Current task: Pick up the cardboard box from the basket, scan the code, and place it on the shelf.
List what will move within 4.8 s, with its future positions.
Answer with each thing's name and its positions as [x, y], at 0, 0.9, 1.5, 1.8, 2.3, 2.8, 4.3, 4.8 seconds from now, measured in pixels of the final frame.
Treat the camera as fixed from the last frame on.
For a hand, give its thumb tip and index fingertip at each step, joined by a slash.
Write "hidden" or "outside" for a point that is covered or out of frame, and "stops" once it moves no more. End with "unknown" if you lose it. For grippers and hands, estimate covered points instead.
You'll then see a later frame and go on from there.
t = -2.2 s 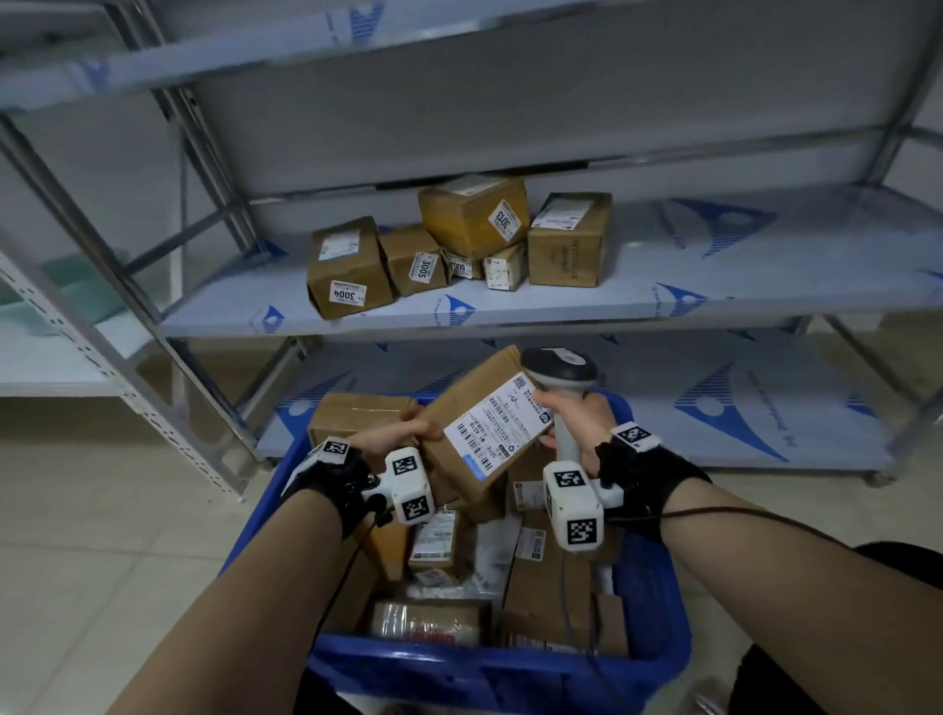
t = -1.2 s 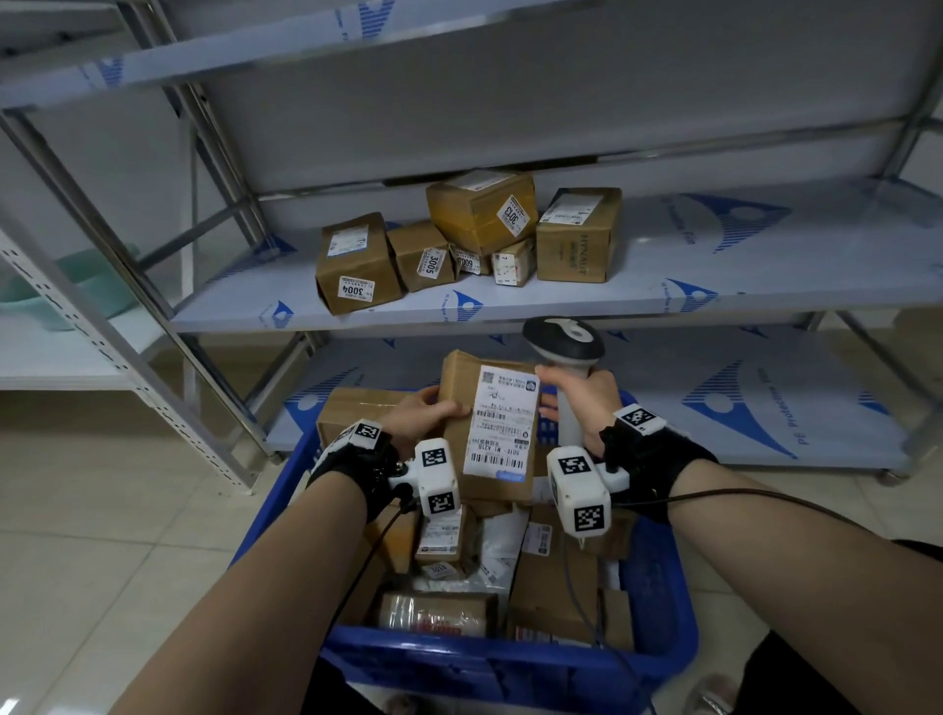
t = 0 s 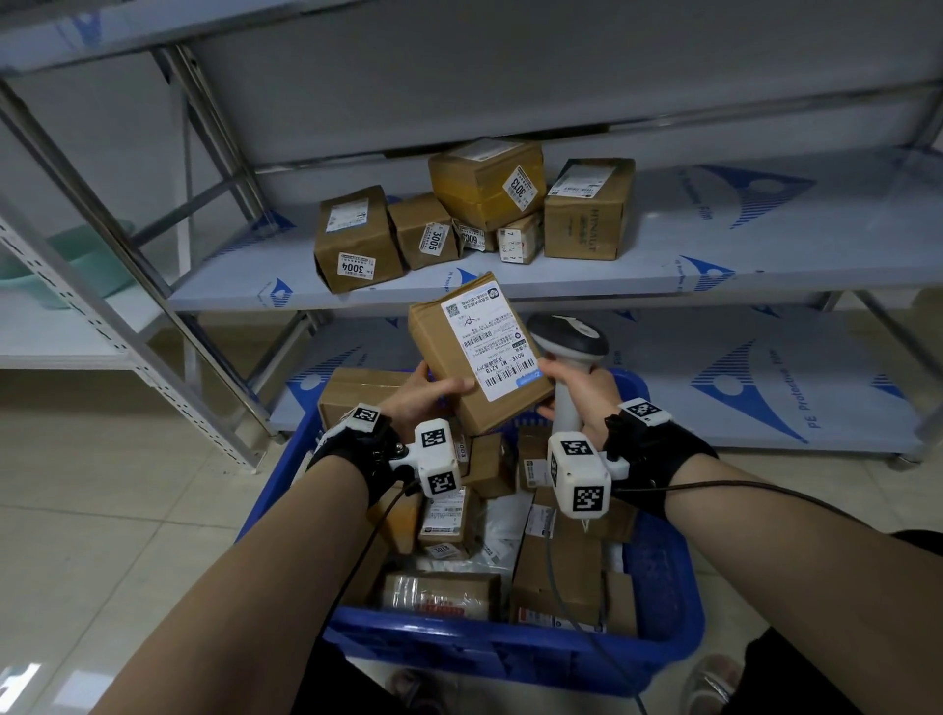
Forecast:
cardboard box labeled 3008: [480, 354] [434, 328] [435, 332] [435, 331] [436, 331] [437, 330] [480, 368] [503, 412]
handheld barcode scanner: [567, 351] [533, 373] [530, 373] [530, 373] [530, 372] [531, 371] [580, 340] [589, 346]
left hand: [469, 387]/[454, 368] [443, 373]/[408, 343] [440, 377]/[400, 342] [440, 377]/[400, 341] [440, 377]/[405, 339] [439, 374]/[401, 339] [432, 376]/[451, 401] [491, 378]/[477, 353]
right hand: [536, 365]/[550, 366] [514, 400]/[514, 414] [513, 400]/[516, 413] [515, 403]/[516, 413] [514, 398]/[517, 410] [514, 397]/[515, 408] [549, 344]/[563, 358] [551, 344]/[549, 361]

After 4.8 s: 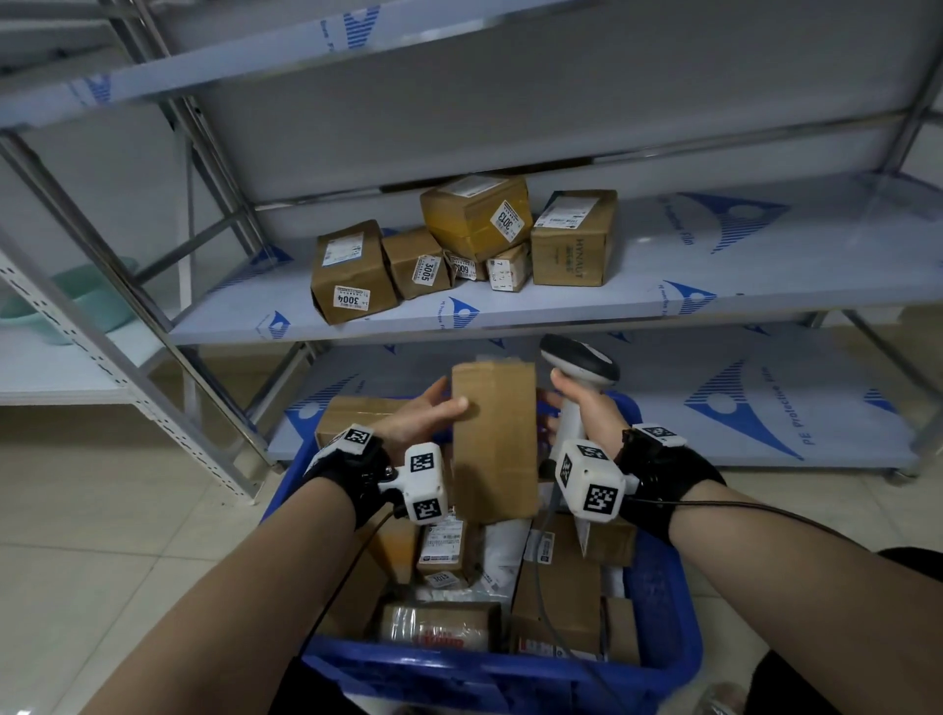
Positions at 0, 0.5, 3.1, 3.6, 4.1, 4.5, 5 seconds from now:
cardboard box labeled 3008: [495, 438] [499, 394] hidden hidden [449, 387] [417, 253] [386, 208]
handheld barcode scanner: [576, 372] [580, 372] [528, 412] [518, 404] [541, 373] [568, 275] [547, 213]
left hand: [481, 405]/[469, 380] [487, 405]/[476, 361] unknown
right hand: [539, 371]/[539, 386] [546, 377]/[544, 387] [513, 441]/[515, 448] [502, 434]/[504, 441] [519, 396]/[523, 411] [540, 296]/[541, 301] [524, 234]/[524, 245]

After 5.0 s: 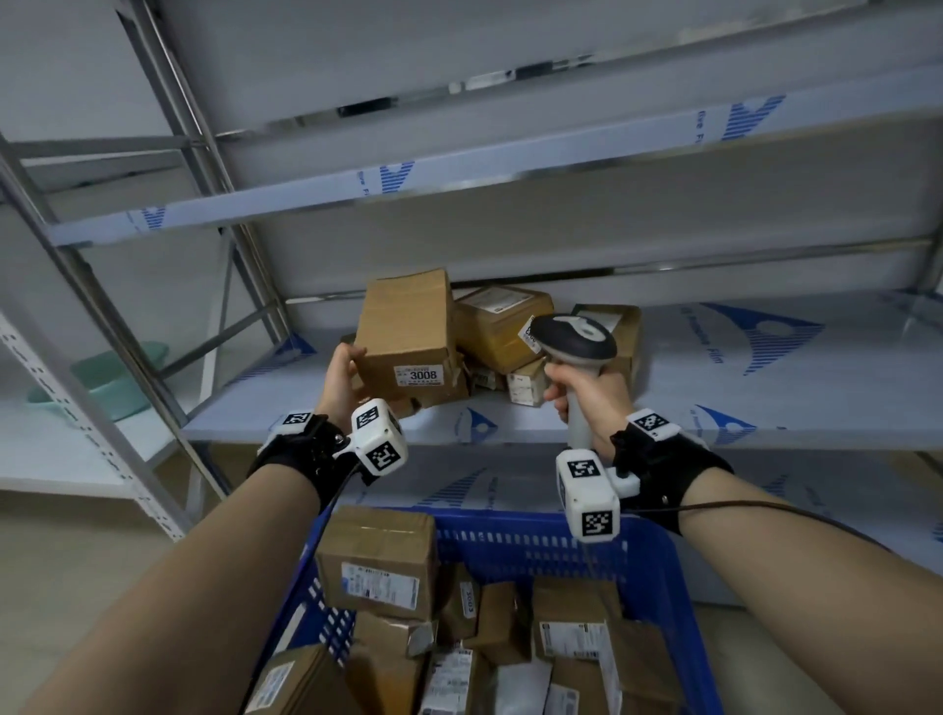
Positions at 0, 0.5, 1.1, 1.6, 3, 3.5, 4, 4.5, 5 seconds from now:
cardboard box labeled 3008: [407, 335] [409, 314] [466, 45] [591, 59] hidden hidden hidden hidden hidden
handheld barcode scanner: [572, 351] [568, 268] [662, 82] [657, 127] [615, 539] [648, 611] [630, 602] [580, 575] [589, 562]
small cardboard box with white and blue label: [641, 666] hidden hidden hidden hidden hidden hidden [521, 597] [522, 571]
left hand: [370, 351]/[388, 358] [330, 315]/[347, 339] [382, 26]/[435, 85] [538, 133]/[545, 71] [497, 544]/[502, 554] [611, 663]/[598, 682] [632, 659]/[626, 681] [512, 586]/[511, 596] [496, 573]/[502, 587]
right hand: [547, 370]/[547, 382] [531, 294]/[534, 302] [609, 121]/[617, 134] [612, 155]/[612, 171] [590, 559]/[596, 579] [620, 629]/[627, 641] [608, 617]/[616, 629] [557, 593]/[561, 606] [554, 578]/[563, 581]

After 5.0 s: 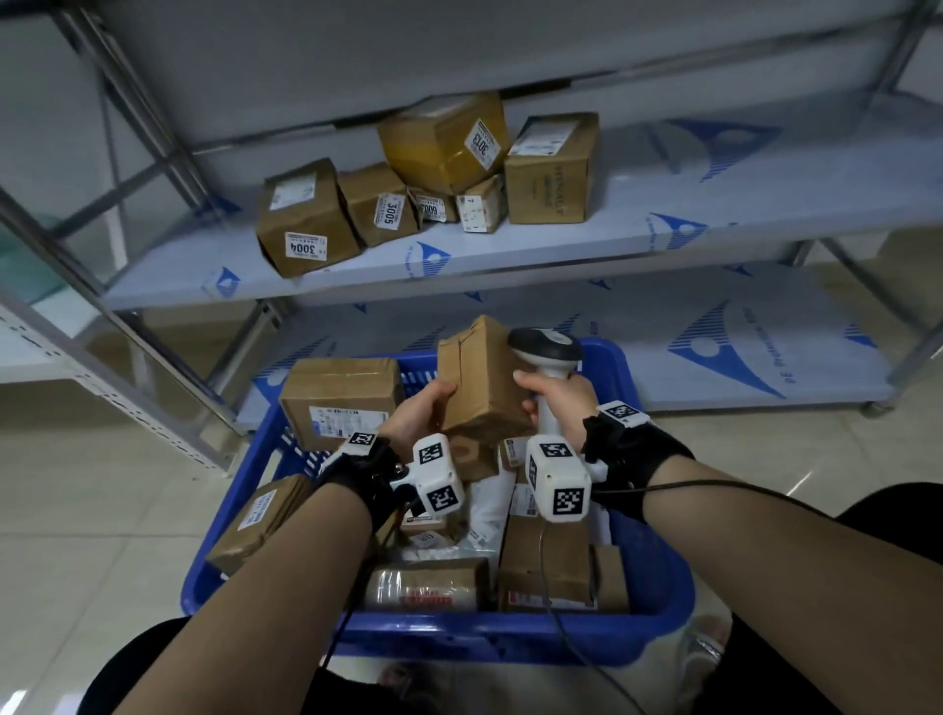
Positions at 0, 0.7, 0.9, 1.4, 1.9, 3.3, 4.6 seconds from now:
handheld barcode scanner: [545, 358] [560, 349] [556, 349] [553, 354] [563, 349] [553, 371] [515, 346]
small cardboard box with white and blue label: [483, 379] [486, 367] [487, 367] [486, 376] [488, 349] [479, 379] [437, 334]
left hand: [458, 381]/[466, 397] [489, 422]/[451, 340] [488, 410]/[452, 338] [481, 367]/[451, 360] [477, 366]/[473, 351] [437, 311]/[433, 329] [435, 359]/[426, 352]
right hand: [513, 375]/[522, 380] [525, 365]/[538, 364] [521, 369]/[533, 367] [520, 365]/[530, 370] [527, 362]/[540, 368] [509, 385]/[517, 394] [495, 373]/[498, 381]

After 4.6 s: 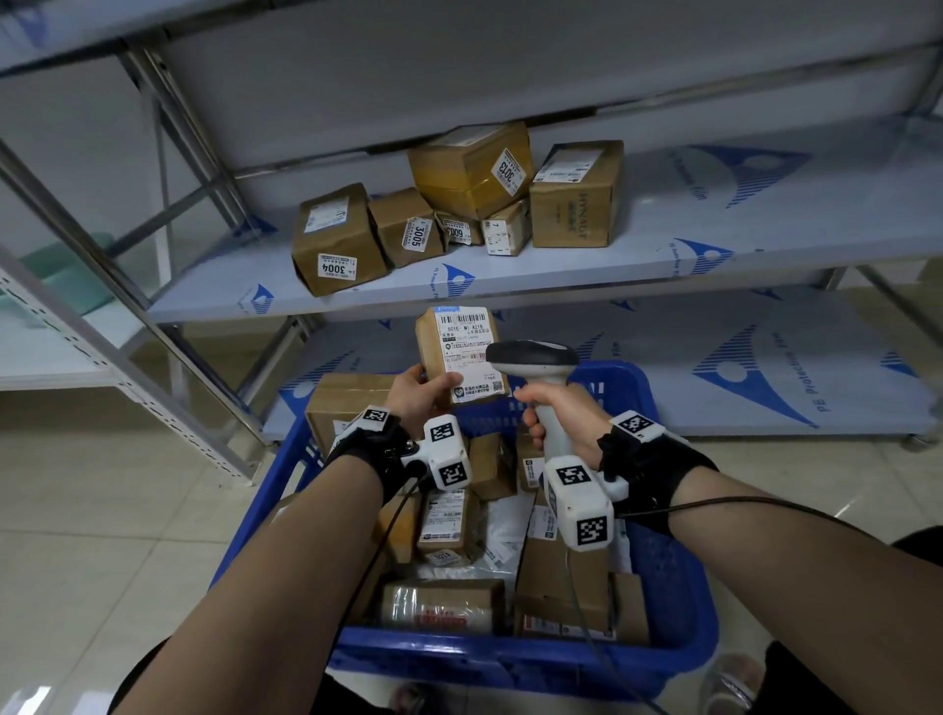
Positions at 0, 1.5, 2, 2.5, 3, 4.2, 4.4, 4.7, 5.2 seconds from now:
handheld barcode scanner: [536, 369] [538, 369] [537, 368] [544, 352] [545, 350] [548, 347] [548, 346] [548, 346] [553, 366]
right hand: [516, 395]/[519, 402] [519, 395]/[522, 402] [518, 398]/[522, 404] [520, 378]/[518, 385] [521, 377]/[522, 382] [523, 374]/[524, 382] [521, 372]/[522, 380] [523, 373]/[527, 383] [528, 389]/[526, 397]

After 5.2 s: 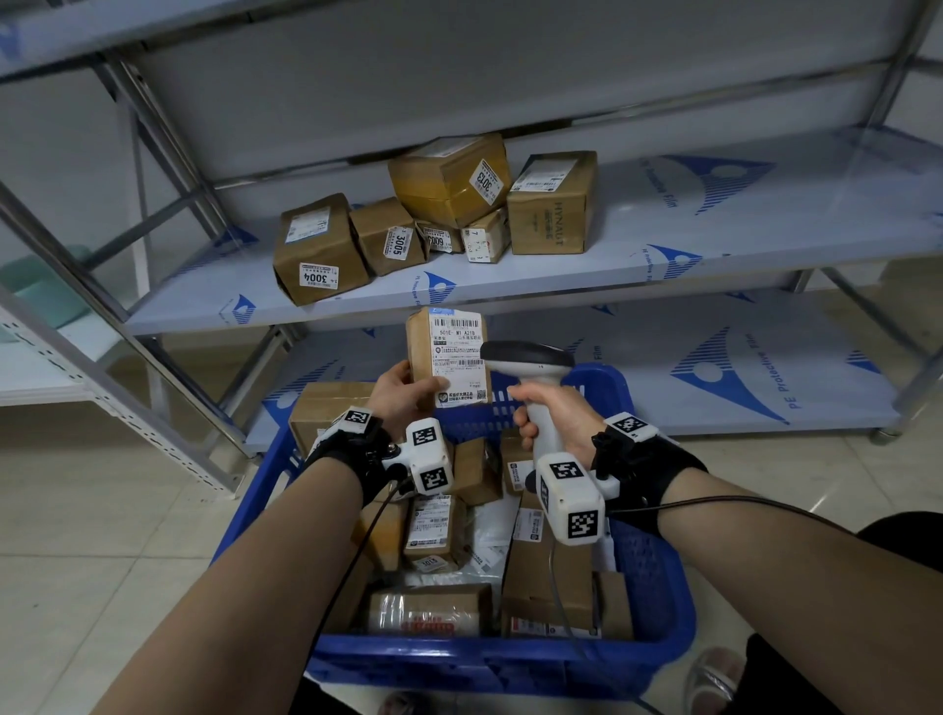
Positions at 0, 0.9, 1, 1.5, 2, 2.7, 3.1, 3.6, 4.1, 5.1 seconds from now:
handheld barcode scanner: [532, 369] [531, 369] [530, 369] [530, 368] [540, 317] stops
small cardboard box with white and blue label: [448, 357] [448, 354] [449, 354] [446, 355] [439, 336] [461, 330] stops
left hand: [443, 384]/[434, 368] [444, 377]/[431, 360] [443, 377]/[431, 361] [442, 378]/[430, 361] [437, 371]/[417, 330] [458, 362]/[443, 328] [460, 365]/[448, 332] [460, 362]/[446, 329] [457, 361]/[443, 326] [461, 370]/[448, 335]
right hand: [508, 392]/[507, 400] [510, 395]/[511, 401] [508, 395]/[509, 400] [509, 395]/[512, 400] [511, 333]/[514, 351] [510, 348]/[517, 363] [513, 350]/[523, 365] stops

